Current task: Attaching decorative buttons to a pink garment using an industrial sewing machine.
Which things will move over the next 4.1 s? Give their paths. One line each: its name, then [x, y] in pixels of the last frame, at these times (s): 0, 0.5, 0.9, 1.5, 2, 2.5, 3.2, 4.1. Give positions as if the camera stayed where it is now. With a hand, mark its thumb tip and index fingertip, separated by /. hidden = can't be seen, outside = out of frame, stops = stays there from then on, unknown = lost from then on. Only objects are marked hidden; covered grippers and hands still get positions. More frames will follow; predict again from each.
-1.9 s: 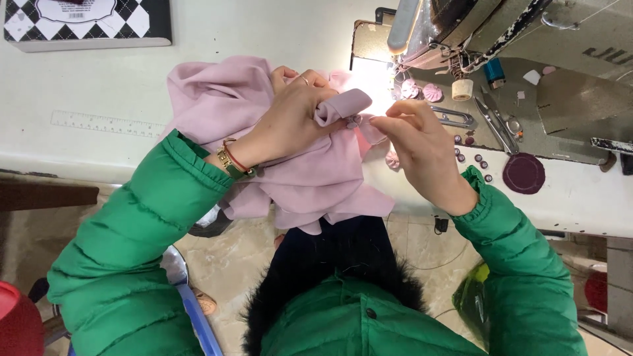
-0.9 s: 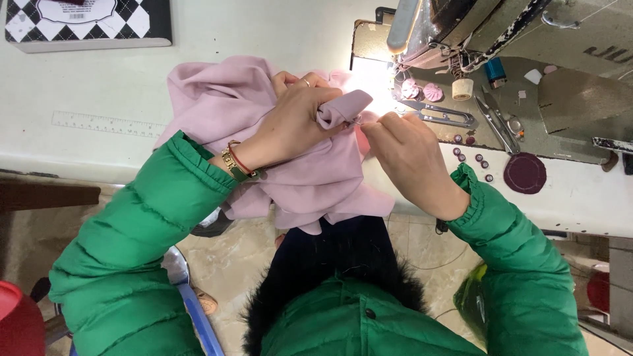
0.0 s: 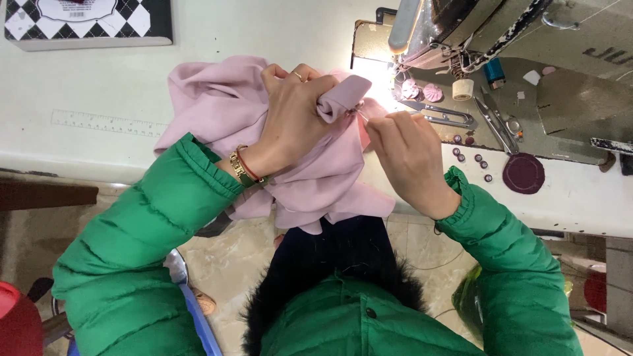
pink garment: [275, 148] [274, 148] [276, 148] [276, 150] [279, 151] [282, 153] [285, 153] [292, 151]
pink fabric flower with button centre: [356, 107] hidden hidden hidden [358, 126] [357, 123] [356, 122] [359, 102]
left hand: [352, 112]/[335, 106] [354, 119]/[345, 118] [345, 130]/[339, 140] [356, 135]/[353, 134] [351, 130]/[348, 120] [348, 127]/[353, 110] [349, 122]/[353, 105] [370, 115]/[359, 102]
right hand: [368, 122]/[374, 131] [365, 129]/[371, 128] [367, 124]/[362, 116] [382, 98]/[377, 105] [401, 85]/[400, 97] [367, 109]/[386, 122] [360, 99]/[391, 117] [363, 104]/[366, 113]

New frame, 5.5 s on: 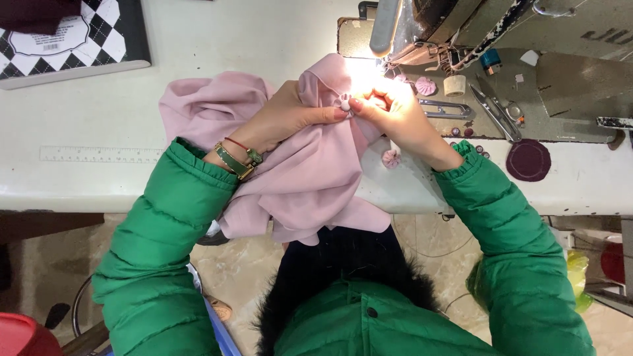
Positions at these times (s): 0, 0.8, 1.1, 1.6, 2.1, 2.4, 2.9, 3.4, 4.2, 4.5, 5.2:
pink fabric flower with button centre: [344, 103] hidden hidden hidden hidden hidden hidden [336, 131] [338, 118] [339, 116] [339, 100]
left hand: [344, 113]/[335, 104] [323, 105]/[321, 123] [308, 126]/[323, 131] [306, 132]/[323, 134] [309, 137]/[322, 137] [310, 137]/[322, 136] [314, 128]/[325, 133] [335, 137]/[338, 130] [341, 128]/[344, 102] [340, 129]/[343, 100] [342, 113]/[342, 94]
right hand: [348, 100]/[351, 105] [359, 106]/[355, 101] [358, 117]/[354, 113] [356, 119]/[353, 119] [354, 126]/[355, 124] [345, 139]/[347, 136] [355, 124]/[353, 125] [350, 124]/[346, 127] [343, 115]/[344, 113] [341, 115]/[344, 113] [340, 108]/[341, 104]

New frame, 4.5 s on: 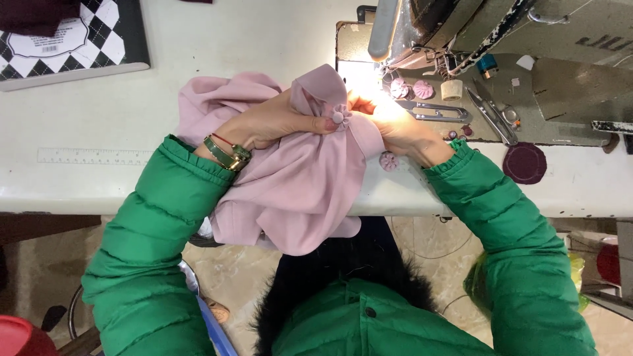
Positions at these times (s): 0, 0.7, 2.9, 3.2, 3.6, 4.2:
pink garment: [283, 160] [284, 158] hidden [231, 80] [233, 83] [231, 87]
pink fabric flower with button centre: [339, 117] [340, 101] hidden [345, 104] [349, 102] [350, 100]
left hand: [341, 130]/[344, 100] [343, 114]/[343, 94] unknown
right hand: [342, 116]/[344, 113] [340, 109]/[341, 105] [394, 132]/[405, 126] [388, 125]/[392, 113] [355, 98]/[350, 95] [354, 93]/[352, 87]

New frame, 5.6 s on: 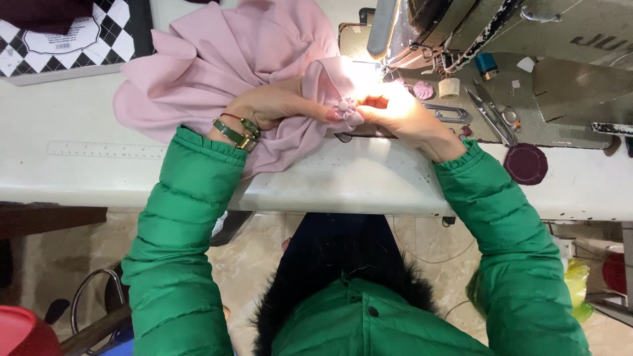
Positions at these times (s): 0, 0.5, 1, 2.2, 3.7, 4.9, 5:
pink garment: [237, 79] [236, 80] [230, 78] [249, 88] [262, 92] [268, 86] [266, 87]
pink fabric flower with button centre: [347, 110] [346, 109] [336, 105] [344, 93] [351, 102] stops
left hand: [349, 115]/[354, 96] [346, 119]/[347, 101] [328, 113]/[341, 90] [328, 98]/[329, 94] [355, 106]/[355, 88] [351, 100]/[347, 96] [350, 100]/[347, 95]
right hand: [346, 116]/[345, 118] [350, 112]/[348, 113] [363, 110]/[360, 123] [349, 116]/[345, 121] [352, 88]/[354, 92] [360, 98]/[357, 95] [361, 97]/[359, 95]

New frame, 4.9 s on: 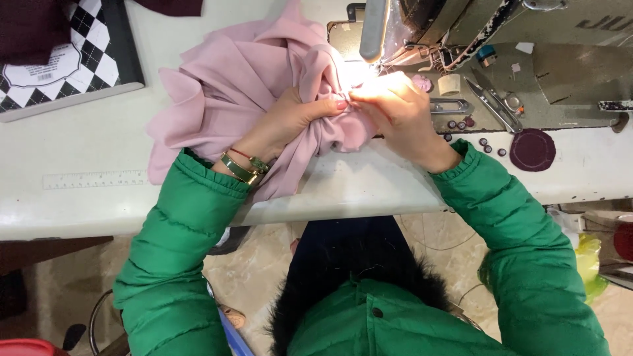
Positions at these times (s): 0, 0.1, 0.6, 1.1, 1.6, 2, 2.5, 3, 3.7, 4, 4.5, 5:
left hand: [346, 104]/[342, 98] [345, 104]/[341, 98] [338, 98]/[342, 97] [338, 101]/[341, 102] [337, 101]/[330, 104] [340, 107]/[343, 103] [341, 107]/[346, 102] [345, 106]/[345, 97] [338, 108]/[343, 100] [342, 103]/[343, 98] [339, 109]/[341, 102] [338, 114]/[344, 104]
right hand: [355, 100]/[353, 97] [356, 100]/[354, 98] [367, 87]/[368, 88] [355, 95]/[352, 85] [353, 88]/[349, 87] [351, 90]/[348, 88] [356, 96]/[348, 94] [349, 97]/[349, 102] [365, 93]/[365, 88] [355, 100]/[353, 95] [344, 103]/[342, 96] [348, 107]/[336, 93]

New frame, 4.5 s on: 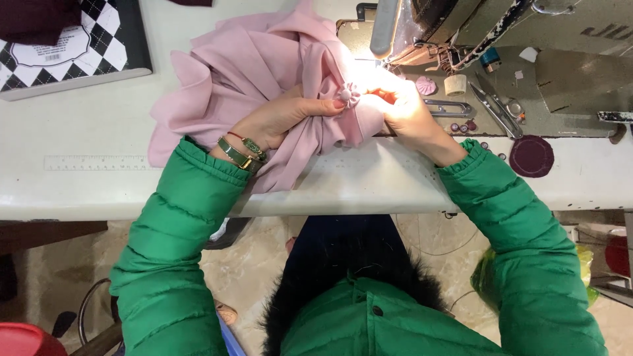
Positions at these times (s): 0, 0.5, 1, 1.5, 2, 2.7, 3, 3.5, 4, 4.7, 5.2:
pink fabric flower with button centre: [348, 95] [349, 98] [346, 90] [342, 91] [346, 94] [346, 92] [344, 92] [342, 92] [347, 99] [347, 92] [339, 83]
left hand: [346, 105]/[349, 99] [345, 110]/[351, 100] [344, 105]/[350, 99] [345, 97]/[347, 93] [345, 101]/[345, 96] [346, 99]/[348, 95] [344, 107]/[343, 100] [339, 106]/[339, 104] [344, 102]/[339, 110] [346, 100]/[345, 93] [338, 86]/[340, 84]
right hand: [352, 99]/[351, 92] [355, 104]/[344, 90] [354, 100]/[350, 82] [342, 107]/[340, 84] [344, 99]/[345, 75] [364, 95]/[359, 86] [348, 107]/[345, 104] [392, 128]/[388, 135] [441, 163]/[435, 166] [361, 94]/[350, 86] [361, 93]/[356, 80]

